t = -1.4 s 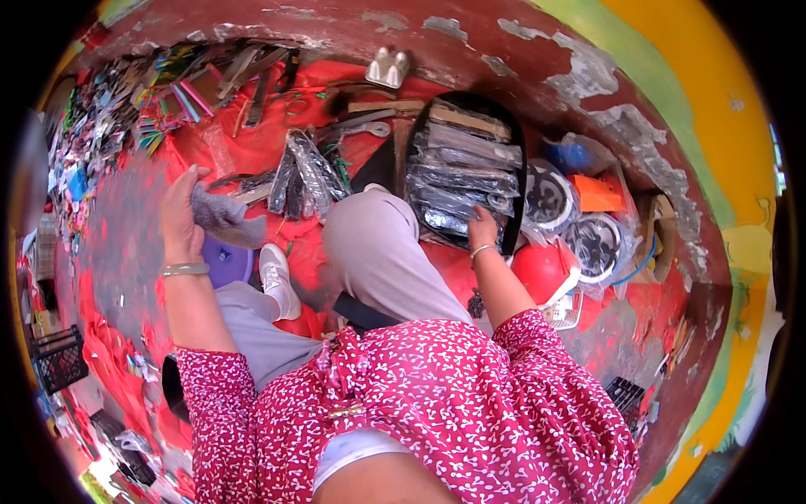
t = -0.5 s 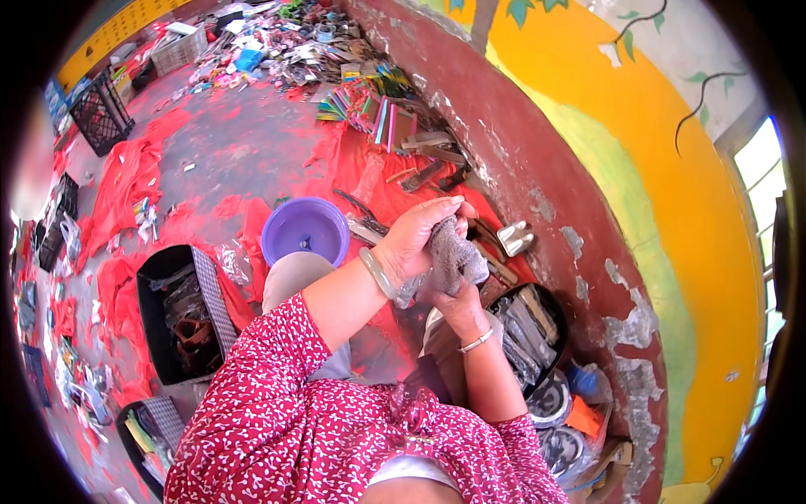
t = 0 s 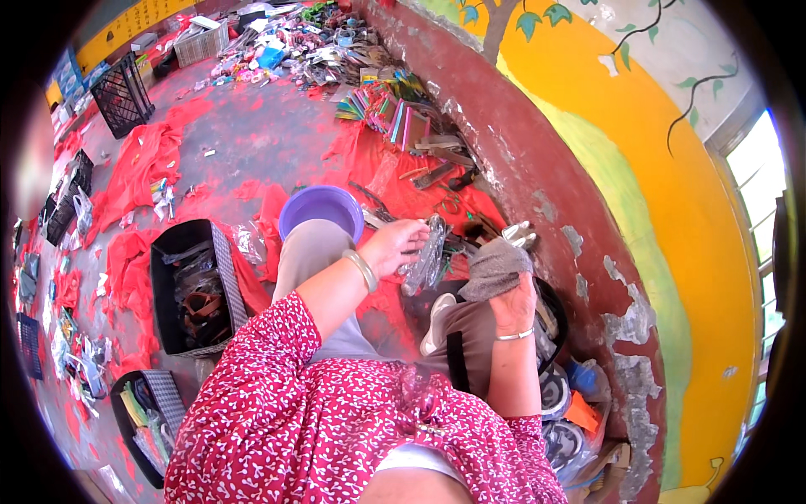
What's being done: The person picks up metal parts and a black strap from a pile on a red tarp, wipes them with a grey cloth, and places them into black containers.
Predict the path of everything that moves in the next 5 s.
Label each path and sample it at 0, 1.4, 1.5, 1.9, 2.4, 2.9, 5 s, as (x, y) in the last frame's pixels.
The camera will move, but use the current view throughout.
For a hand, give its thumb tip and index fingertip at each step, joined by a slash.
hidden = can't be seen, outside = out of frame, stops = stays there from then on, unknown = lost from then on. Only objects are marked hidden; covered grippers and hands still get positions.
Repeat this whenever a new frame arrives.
grey cloth: (495, 268) (551, 166) (546, 154) (561, 123) (584, 138) (580, 137) (589, 144)
plastic-wrapped grey belt: hidden hidden (422, 111) (422, 111) (422, 111) (435, 124) (440, 225)
left hand: (420, 220)/(428, 230) (430, 147)/(425, 148) (421, 151)/(417, 151) (419, 117)/(416, 117) (413, 128)/(415, 119) (421, 118)/(423, 107) (452, 159)/(446, 159)
right hand: (523, 263)/(505, 245) (554, 160)/(554, 158) (548, 150)/(547, 143) (566, 119)/(564, 113) (589, 137)/(589, 128) (586, 134)/(586, 126) (592, 140)/(594, 137)

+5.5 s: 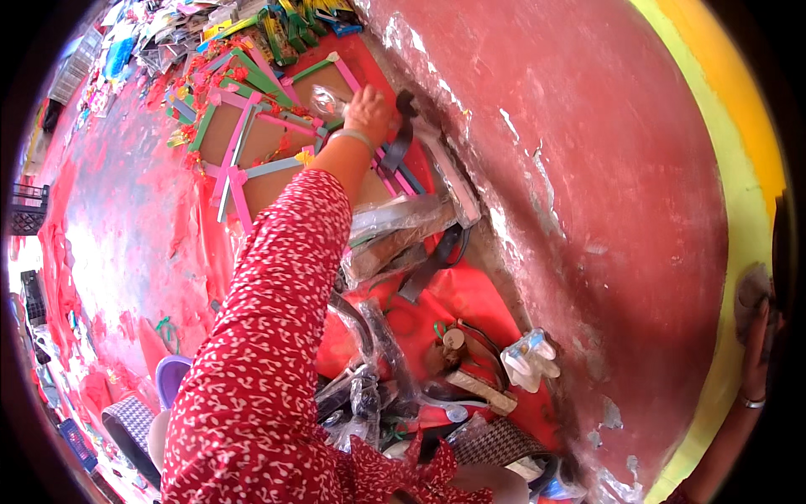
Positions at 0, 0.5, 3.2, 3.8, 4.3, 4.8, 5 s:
grey cloth: (752, 296) hidden (755, 256) (755, 253) (754, 251) (674, 283) (604, 301)
pink and blue picture frame: (271, 192) (271, 192) (271, 192) (312, 136) (272, 79) (341, 75) (341, 75)
plastic-wrapped brown belt: (343, 111) (423, 172) (404, 375) stops
left hand: (373, 115)/(379, 104) (455, 196)/(461, 182) (293, 258)/(268, 235) (295, 165)/(290, 161) (236, 94)/(231, 93) (351, 364)/(362, 345) (330, 413)/(365, 387)

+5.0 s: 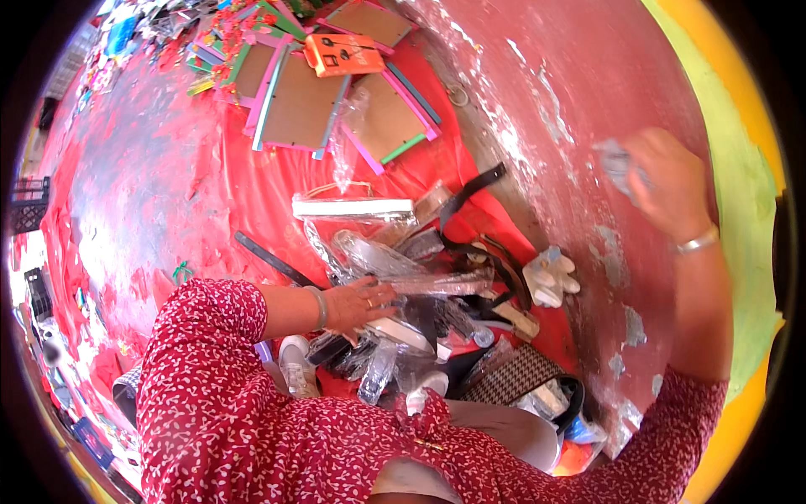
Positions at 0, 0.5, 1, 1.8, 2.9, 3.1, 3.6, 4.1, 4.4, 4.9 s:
grey cloth: (617, 166) hidden hidden hidden outside outside outside (471, 503) outside outside
black strap: (458, 202) (475, 196) (527, 473) hidden outside outside outside outside outside outside
left hand: (359, 338)/(396, 306) (361, 324)/(394, 300) (361, 380)/(363, 354) outside outside outside outside outside outside outside
right hand: (641, 163)/(636, 147) (466, 223)/(461, 208) (596, 444)/(608, 439) unknown

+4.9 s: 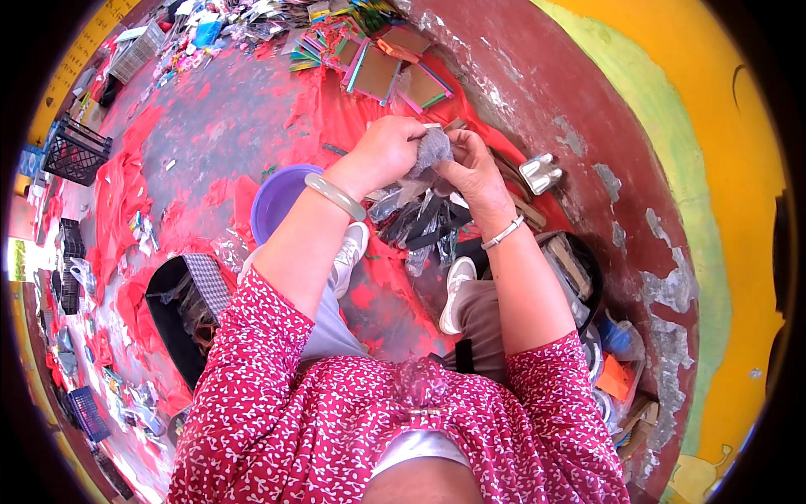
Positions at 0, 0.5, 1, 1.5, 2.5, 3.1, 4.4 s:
grey cloth: (432, 154) (430, 188) (445, 202) (415, 184) (432, 181) (429, 235) (424, 197)
black strap: (426, 220) (430, 243) (420, 151) (416, 129) (422, 98) (381, 128) (402, 112)
left hand: (424, 146)/(431, 140) (424, 143)/(429, 139) (402, 120)/(404, 122) (403, 98)/(412, 104) (420, 83)/(440, 101) (343, 53)/(370, 58) (384, 64)/(405, 72)
right hand: (433, 164)/(440, 142) (427, 173)/(421, 163) (442, 195)/(432, 184) (438, 169)/(419, 160) (423, 150)/(413, 139) (416, 220)/(406, 212) (411, 175)/(400, 162)

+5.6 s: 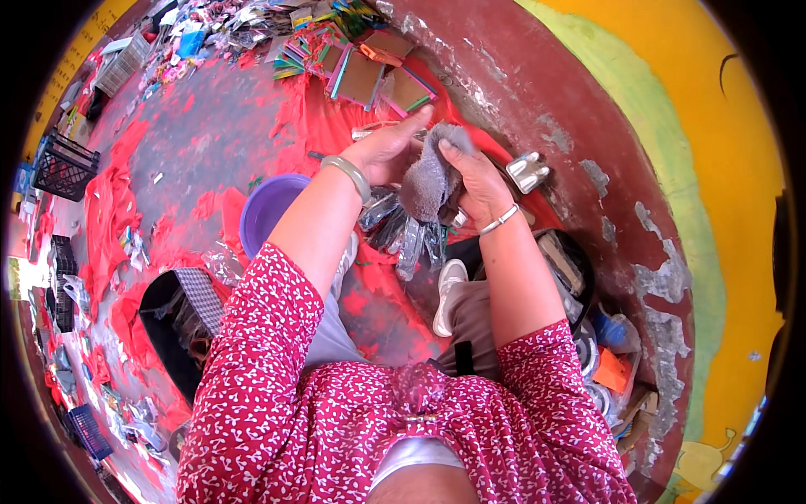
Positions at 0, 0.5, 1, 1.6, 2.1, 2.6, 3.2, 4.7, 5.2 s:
grey cloth: (435, 173) (432, 174) (426, 172) (445, 244) (445, 182) (432, 175) (413, 238) (484, 210) (550, 164)
black strap: (421, 141) (435, 127) (431, 106) (385, 135) (399, 206) (426, 104) (367, 134) (412, 228) (378, 141)
left hand: (418, 105)/(440, 154) (439, 113)/(455, 127) (427, 83)/(445, 97) (326, 52)/(347, 52) (437, 114)/(458, 148) (445, 102)/(459, 121) (328, 64)/(346, 68) (463, 181)/(492, 140) (391, 115)/(410, 111)
right hand: (456, 135)/(438, 135) (439, 144)/(430, 137) (428, 141)/(416, 135) (439, 233)/(427, 225) (459, 148)/(450, 144) (440, 137)/(430, 131) (406, 217)/(394, 211) (510, 153)/(482, 156) (586, 151)/(558, 135)

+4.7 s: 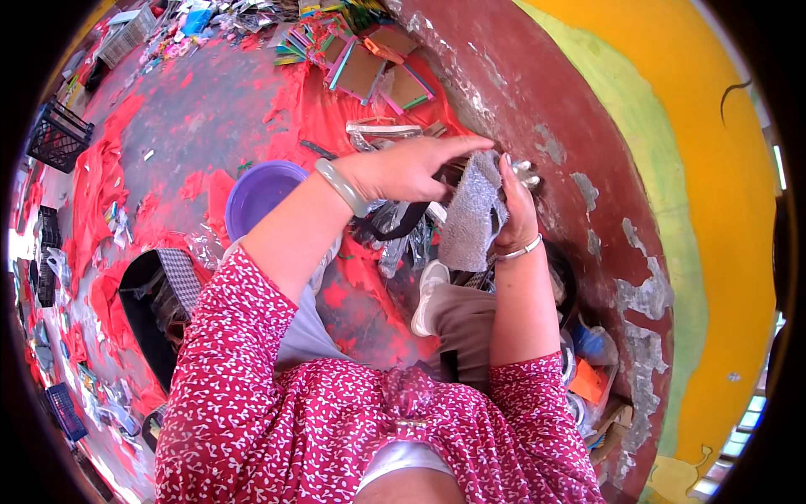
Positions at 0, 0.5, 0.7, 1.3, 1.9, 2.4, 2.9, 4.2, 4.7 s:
grey cloth: (474, 212) (542, 173) (509, 148) (457, 132) (484, 148) (451, 149) (441, 154) (402, 209) (429, 229)
black strap: (401, 224) (375, 135) (397, 133) (417, 191) (425, 204) (416, 202) (415, 213) (377, 116) (362, 125)
left hand: (456, 181)/(488, 144) (391, 110)/(409, 108) (406, 98)/(425, 102) (445, 149)/(470, 119) (455, 171)/(468, 110) (444, 150)/(453, 94) (456, 120)/(461, 126) (354, 42)/(368, 51) (283, 47)/(298, 50)
right hand: (504, 158)/(476, 159) (578, 163)/(553, 146) (570, 151)/(539, 123) (473, 138)/(459, 120) (509, 135)/(485, 125) (464, 130)/(452, 120) (445, 133)/(430, 129) (408, 199)/(393, 194) (437, 217)/(424, 210)

